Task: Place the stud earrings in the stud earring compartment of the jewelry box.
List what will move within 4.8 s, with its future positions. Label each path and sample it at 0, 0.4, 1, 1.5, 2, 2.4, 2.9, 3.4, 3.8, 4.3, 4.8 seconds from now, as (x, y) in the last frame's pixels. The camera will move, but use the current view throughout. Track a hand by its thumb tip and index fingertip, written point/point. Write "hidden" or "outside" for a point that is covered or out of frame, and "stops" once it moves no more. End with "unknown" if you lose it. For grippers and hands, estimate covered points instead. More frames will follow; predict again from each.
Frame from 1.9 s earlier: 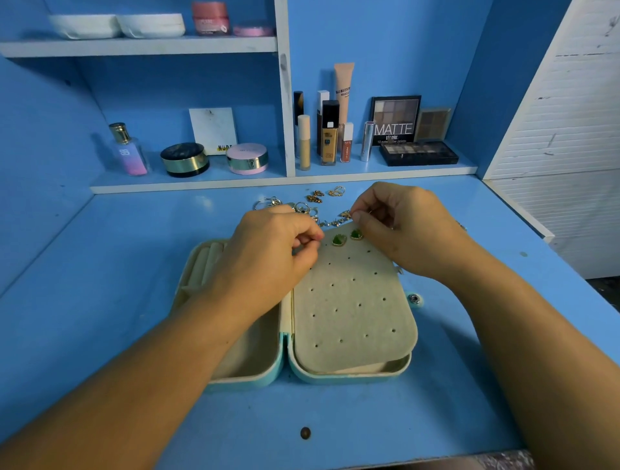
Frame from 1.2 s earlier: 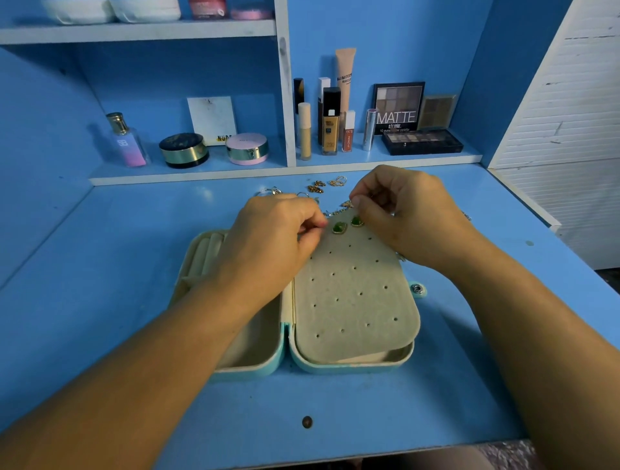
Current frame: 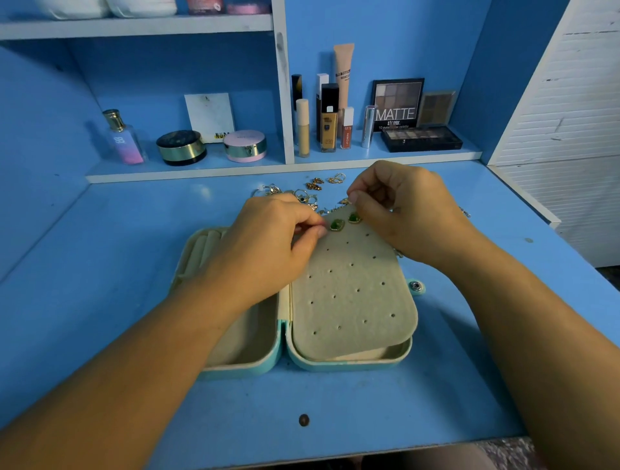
beige perforated earring panel: (353, 285) (353, 284) (353, 284) (353, 283) (340, 267) (305, 263) (297, 264) (299, 265) (300, 266) (313, 265) (348, 282)
silver flower stud earring: hidden hidden (316, 223) (321, 229) (310, 220) (293, 218) hidden hidden hidden (301, 220) (315, 235)
left hand: (323, 227)/(329, 224) (314, 226)/(324, 224) (314, 233)/(327, 199) (314, 225)/(325, 208) (310, 221)/(329, 168) (294, 226)/(303, 194) (291, 225)/(299, 197) (292, 226)/(299, 194) (291, 227)/(300, 195) (300, 228)/(308, 198) (309, 271)/(299, 211)
right hand: (351, 193)/(350, 195) (353, 194)/(350, 196) (351, 195)/(348, 194) (353, 189)/(350, 192) (364, 162)/(360, 167) (328, 202)/(325, 206) (305, 213)/(299, 219) (295, 212)/(296, 223) (298, 216)/(295, 219) (331, 162)/(315, 171) (341, 217)/(328, 205)

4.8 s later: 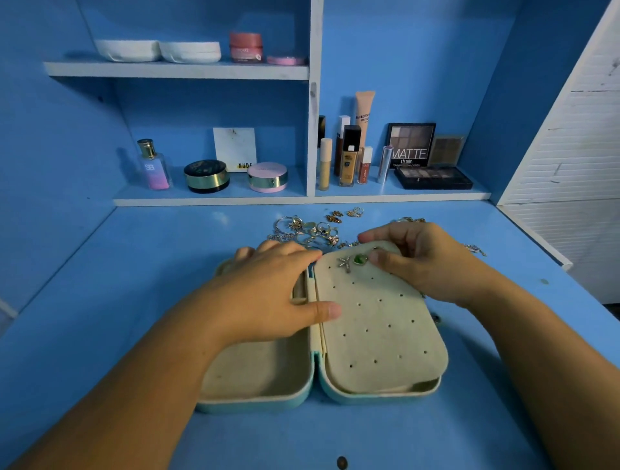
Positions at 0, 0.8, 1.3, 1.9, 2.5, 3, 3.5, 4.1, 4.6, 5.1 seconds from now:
silver flower stud earring: hidden (397, 257) (396, 257) (361, 292) (360, 292) (360, 292) (360, 292) (355, 294) (333, 268) (337, 280)
left hand: (345, 307)/(327, 245) (344, 300)/(331, 243) (343, 300)/(331, 243) (345, 300)/(330, 243) (347, 302)/(333, 243) (350, 302)/(332, 243) (356, 300)/(367, 247) (353, 291)/(355, 290) (336, 275)/(335, 261) (338, 283)/(346, 275)
right hand: (369, 253)/(356, 241) (417, 237)/(408, 233) (394, 256)/(390, 257) (361, 280)/(352, 278) (403, 236)/(396, 232) (388, 241)/(386, 237) (387, 235)/(387, 233) (382, 245)/(380, 248) (380, 237)/(378, 244) (377, 242)/(375, 247)

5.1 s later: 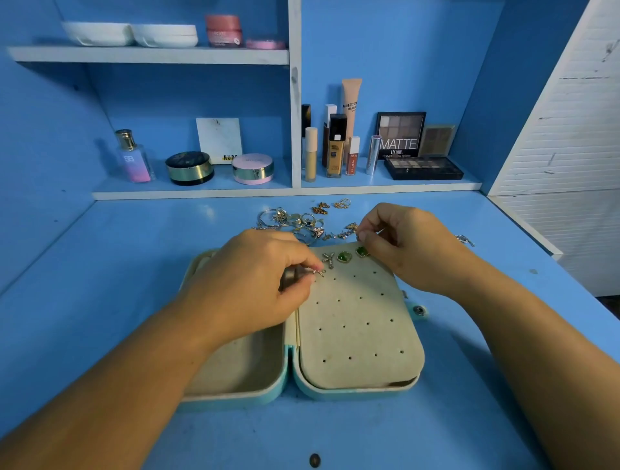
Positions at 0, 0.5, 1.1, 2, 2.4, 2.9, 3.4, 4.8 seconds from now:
beige perforated earring panel: (357, 315) (358, 314) (357, 313) (358, 308) (349, 292) (316, 288) (320, 288) (357, 301)
silver flower stud earring: (317, 271) (316, 268) (337, 265) (368, 260) (346, 233) (307, 230) (308, 229) (372, 279)
left hand: (317, 274)/(326, 266) (324, 271)/(315, 269) (374, 252)/(373, 253) (369, 248)/(367, 231) (347, 233)/(365, 180) (321, 224)/(324, 181) (318, 228)/(325, 182) (339, 283)/(327, 208)
right hand: (359, 232)/(358, 237) (361, 228)/(363, 233) (366, 223)/(367, 228) (371, 213)/(371, 220) (369, 200)/(369, 206) (332, 225)/(326, 231) (322, 224)/(317, 228) (358, 227)/(347, 211)

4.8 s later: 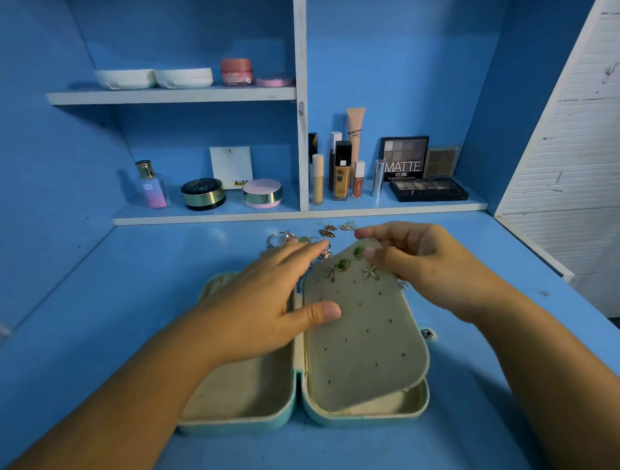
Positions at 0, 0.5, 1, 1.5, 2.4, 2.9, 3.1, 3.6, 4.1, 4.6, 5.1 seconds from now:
beige perforated earring panel: (363, 325) (363, 342) stops
gold butterfly stud earring: hidden (357, 250) (357, 250) (357, 249) (339, 296) (344, 299) (342, 301) (343, 301) (344, 287) (334, 288) (331, 290)
left hand: (345, 308)/(333, 233) (337, 316)/(323, 257) (336, 310)/(326, 256) (335, 308)/(324, 254) (336, 307)/(327, 255) (334, 309)/(328, 256) (337, 309)/(327, 255) (332, 310)/(330, 256) (338, 293)/(340, 269) (337, 280)/(340, 268) (335, 284)/(337, 280)
right hand: (363, 252)/(353, 235) (367, 271)/(361, 266) (370, 242)/(361, 237) (355, 247)/(350, 242) (340, 290)/(331, 289) (354, 305)/(357, 297) (347, 302)/(348, 298) (351, 297)/(352, 296) (345, 278)/(349, 284) (335, 276)/(340, 287) (356, 254)/(351, 262)

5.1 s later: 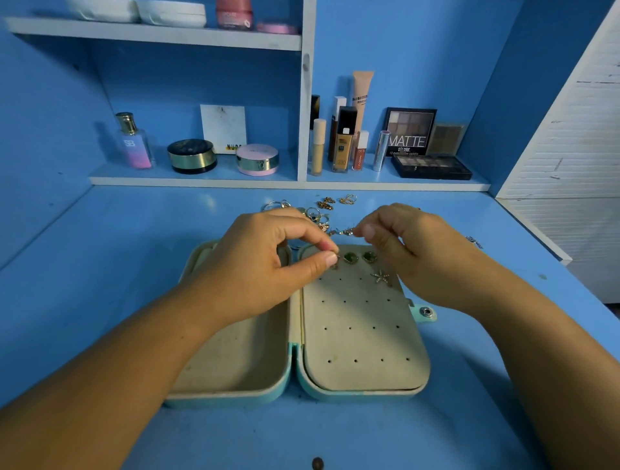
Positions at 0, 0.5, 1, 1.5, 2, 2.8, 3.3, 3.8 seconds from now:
beige perforated earring panel: (362, 317) (362, 317) (368, 296) (367, 295) (369, 296) (369, 295) (369, 291) (361, 287)
left hand: (338, 256)/(339, 251) (339, 263)/(337, 261) (343, 256)/(351, 251) (346, 248)/(351, 242) (345, 247)/(356, 235) (351, 249)/(352, 242) (350, 246)/(348, 227) (344, 237)/(353, 160)
right hand: (361, 225)/(353, 235) (362, 246)/(363, 241) (370, 206)/(359, 198) (367, 204)/(357, 196) (369, 207)/(359, 200) (375, 197)/(361, 196) (381, 201)/(367, 195) (383, 199)/(365, 187)

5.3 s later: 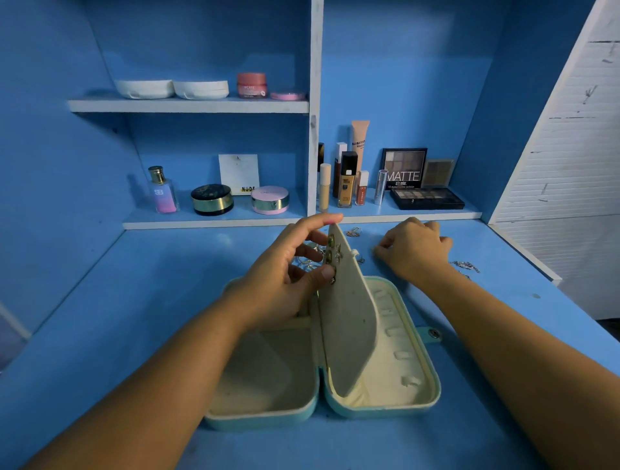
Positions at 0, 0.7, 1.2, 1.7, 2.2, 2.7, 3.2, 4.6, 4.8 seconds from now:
beige perforated earring panel: (347, 311) (334, 309) (330, 309) (334, 310) (337, 310) (337, 311) (340, 310) (381, 337) (379, 341)
gold butterfly stud earring: (331, 276) hidden hidden hidden hidden hidden hidden (365, 300) (365, 300)
left hand: (331, 267)/(341, 217) (325, 270)/(328, 219) (322, 271)/(324, 221) (325, 271)/(325, 219) (325, 270)/(327, 220) (327, 270)/(327, 220) (325, 272)/(329, 219) (355, 324)/(347, 254) (354, 325)/(344, 265)
right hand: (377, 240)/(382, 244) (338, 260)/(333, 267) (334, 264)/(332, 272) (335, 264)/(333, 272) (332, 267)/(331, 275) (332, 275)/(331, 275) (336, 267)/(332, 270) (367, 282)/(362, 273) (371, 287)/(364, 278)

